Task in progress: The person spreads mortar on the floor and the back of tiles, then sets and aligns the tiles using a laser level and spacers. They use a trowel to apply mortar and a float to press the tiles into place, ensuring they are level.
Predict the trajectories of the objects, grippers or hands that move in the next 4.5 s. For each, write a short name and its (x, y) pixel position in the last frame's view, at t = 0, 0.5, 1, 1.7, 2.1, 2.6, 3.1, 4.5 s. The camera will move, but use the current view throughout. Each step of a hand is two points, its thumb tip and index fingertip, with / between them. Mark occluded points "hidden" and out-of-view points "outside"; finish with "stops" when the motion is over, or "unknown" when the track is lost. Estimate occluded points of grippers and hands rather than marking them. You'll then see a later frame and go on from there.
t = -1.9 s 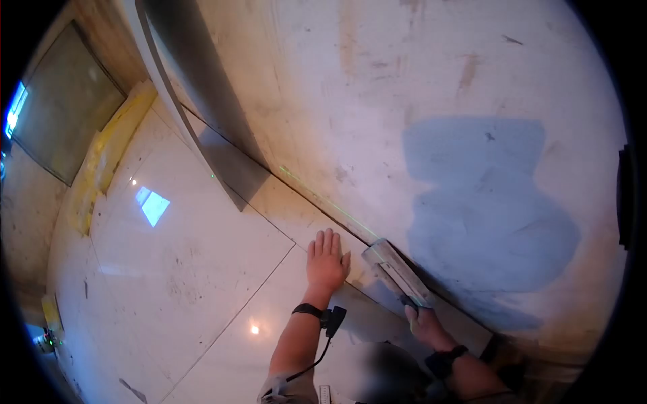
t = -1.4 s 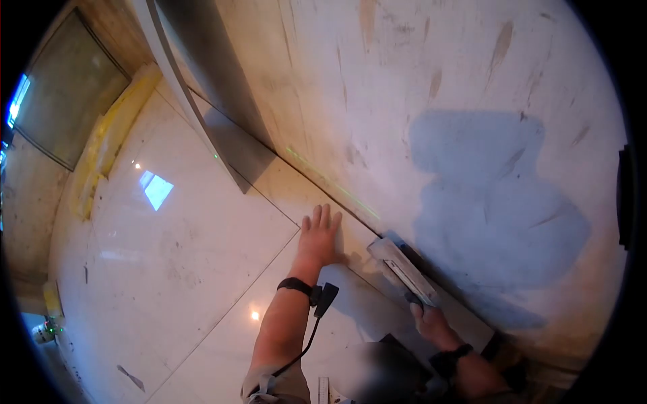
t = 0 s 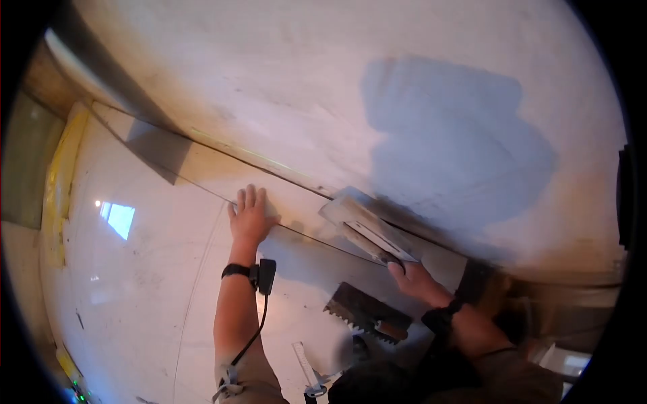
grey rectangular tiling float: (366, 227) (405, 247) (428, 251) (431, 260) (454, 254) (447, 253) (448, 255) (347, 220)
left hand: (278, 220)/(260, 189) (341, 245)/(331, 209) (336, 249)/(330, 212) (373, 261)/(371, 232) (374, 260)/(376, 233) (371, 259)/(374, 231) (371, 260)/(372, 232) (291, 220)/(272, 201)
right hand: (389, 265)/(386, 250) (423, 274)/(422, 268) (441, 276)/(436, 273) (454, 281)/(451, 273) (469, 275)/(465, 263) (465, 277)/(464, 270) (465, 276)/(463, 268) (373, 255)/(370, 245)

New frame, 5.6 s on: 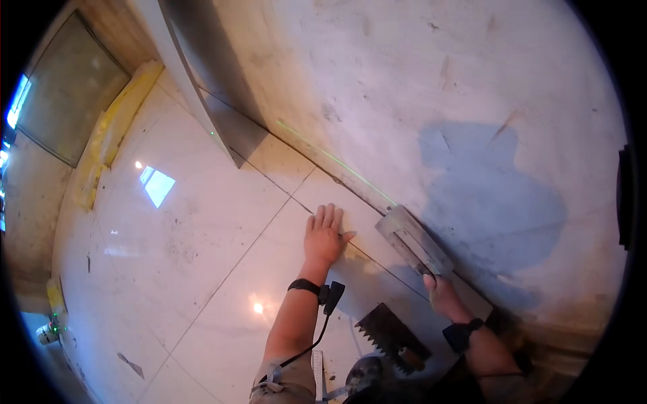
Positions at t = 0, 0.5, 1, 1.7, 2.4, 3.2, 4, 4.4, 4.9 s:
grey rectangular tiling float: (412, 240) (414, 261) (427, 257) (426, 256) (424, 256) (392, 252) (392, 256) (402, 270) (445, 323)
left hand: (351, 232)/(339, 210) (352, 232)/(340, 209) (308, 215)/(297, 198) (373, 279)/(361, 254) (322, 229)/(302, 208) (327, 219)/(304, 196) (327, 221)/(308, 190) (316, 223)/(303, 192) (418, 292)/(429, 265)
right hand: (426, 279)/(426, 270) (434, 298)/(435, 290) (436, 292)/(437, 283) (435, 292)/(435, 283) (436, 290)/(435, 279) (408, 292)/(409, 284) (402, 293)/(407, 284) (415, 305)/(416, 310) (450, 352)/(454, 345)

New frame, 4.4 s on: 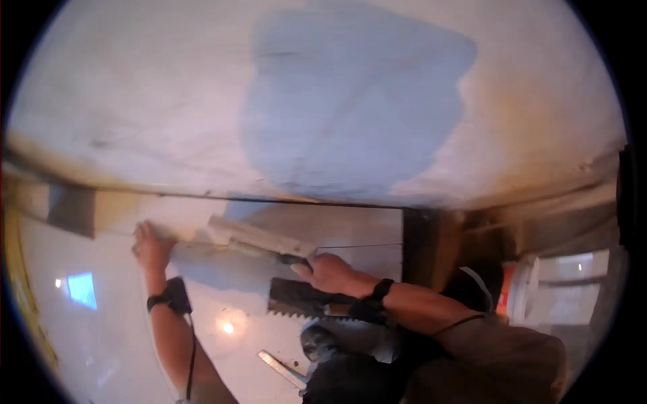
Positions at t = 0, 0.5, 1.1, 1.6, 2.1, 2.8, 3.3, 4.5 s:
grey rectangular tiling float: (261, 240) (349, 255) (368, 287) (451, 244) (425, 244) (433, 254) (427, 264) (436, 250)
left hand: (173, 243)/(145, 223) (302, 245)/(293, 215) (309, 248)/(300, 227) (285, 266)/(269, 238) (286, 264)/(268, 228) (289, 261)/(269, 228) (293, 251)/(272, 223) (293, 252)/(273, 221)
right hand: (296, 267)/(306, 267) (382, 279)/(382, 268) (409, 295)/(411, 284) (478, 267)/(478, 265) (449, 264)/(448, 269) (451, 272)/(448, 277) (442, 285)/(444, 289) (397, 226)/(395, 237)

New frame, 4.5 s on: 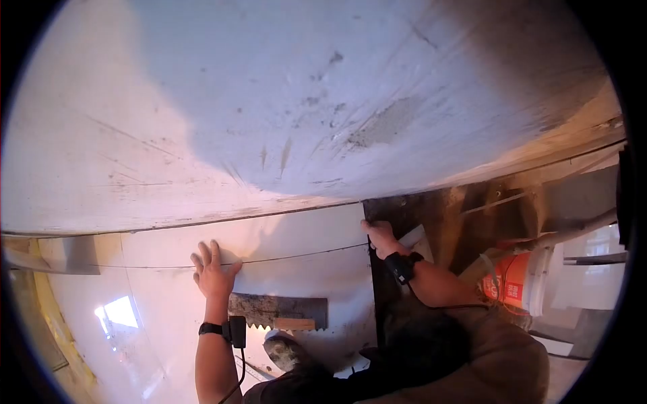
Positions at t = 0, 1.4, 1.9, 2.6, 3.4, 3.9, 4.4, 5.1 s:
left hand: (238, 268)/(212, 242) (194, 310)/(194, 306) outside outside (391, 398)/(387, 393) outside (406, 402)/(409, 399) outside
right hand: (361, 222)/(364, 234) (424, 242)/(434, 236) (416, 212)/(424, 198) (353, 217)/(355, 196) (215, 327)/(216, 317) (248, 321)/(252, 311) (227, 324)/(235, 318) (206, 326)/(210, 325)

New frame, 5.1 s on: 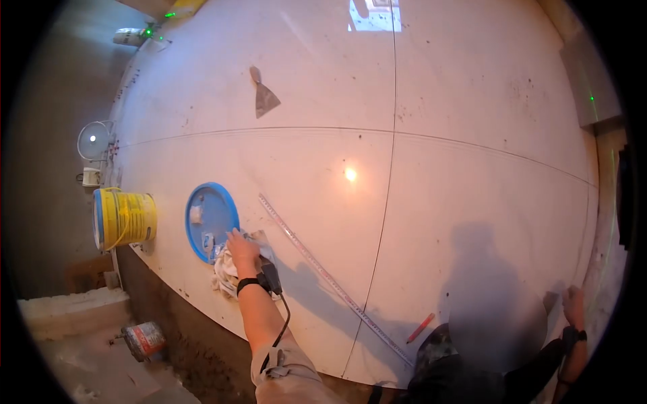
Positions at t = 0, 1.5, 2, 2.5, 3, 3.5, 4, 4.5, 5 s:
round blue bucket lid: (211, 222) (328, 257) (337, 264) hidden hidden hidden hidden hidden hidden
small white tile spacer: hidden hidden hidden hidden hidden (520, 373) (523, 376) (532, 380) hidden
left hand: (249, 242)/(235, 230) (343, 290)/(336, 288) (357, 291)/(348, 291) (561, 350)/(560, 349) (539, 365)/(538, 359) (546, 303)/(541, 299) (561, 321)/(569, 314) (548, 342)/(559, 333) (549, 342)/(561, 332)
right hand: (567, 293)/(567, 298) (546, 348)/(543, 350) (549, 350)/(547, 350) (568, 358)/(564, 351) (528, 377)/(526, 377) (522, 373)/(520, 373) (517, 381)/(523, 378) (529, 384)/(529, 382) (558, 346)/(555, 348)

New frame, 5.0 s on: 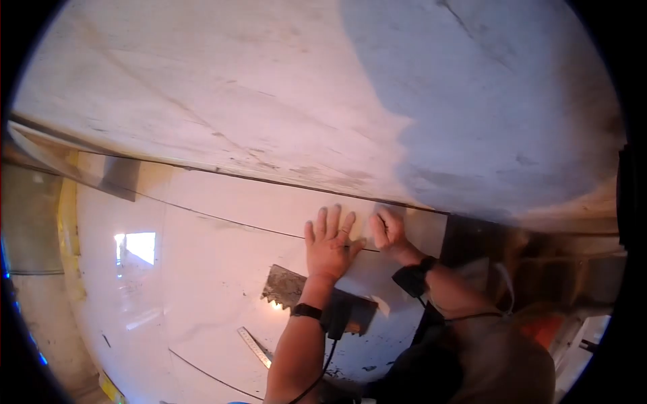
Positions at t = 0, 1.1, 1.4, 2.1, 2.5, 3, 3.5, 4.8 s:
left hand: (363, 242)/(352, 212) (174, 232)/(160, 228) (169, 232)/(158, 227) (159, 258)/(150, 253) unknown
right hand: (376, 217)/(380, 221) (280, 218)/(272, 199) (281, 219)/(275, 199) (206, 214)/(199, 203) (161, 198)/(160, 198) (162, 197)/(160, 199) (155, 209)/(158, 205) (163, 201)/(169, 198)

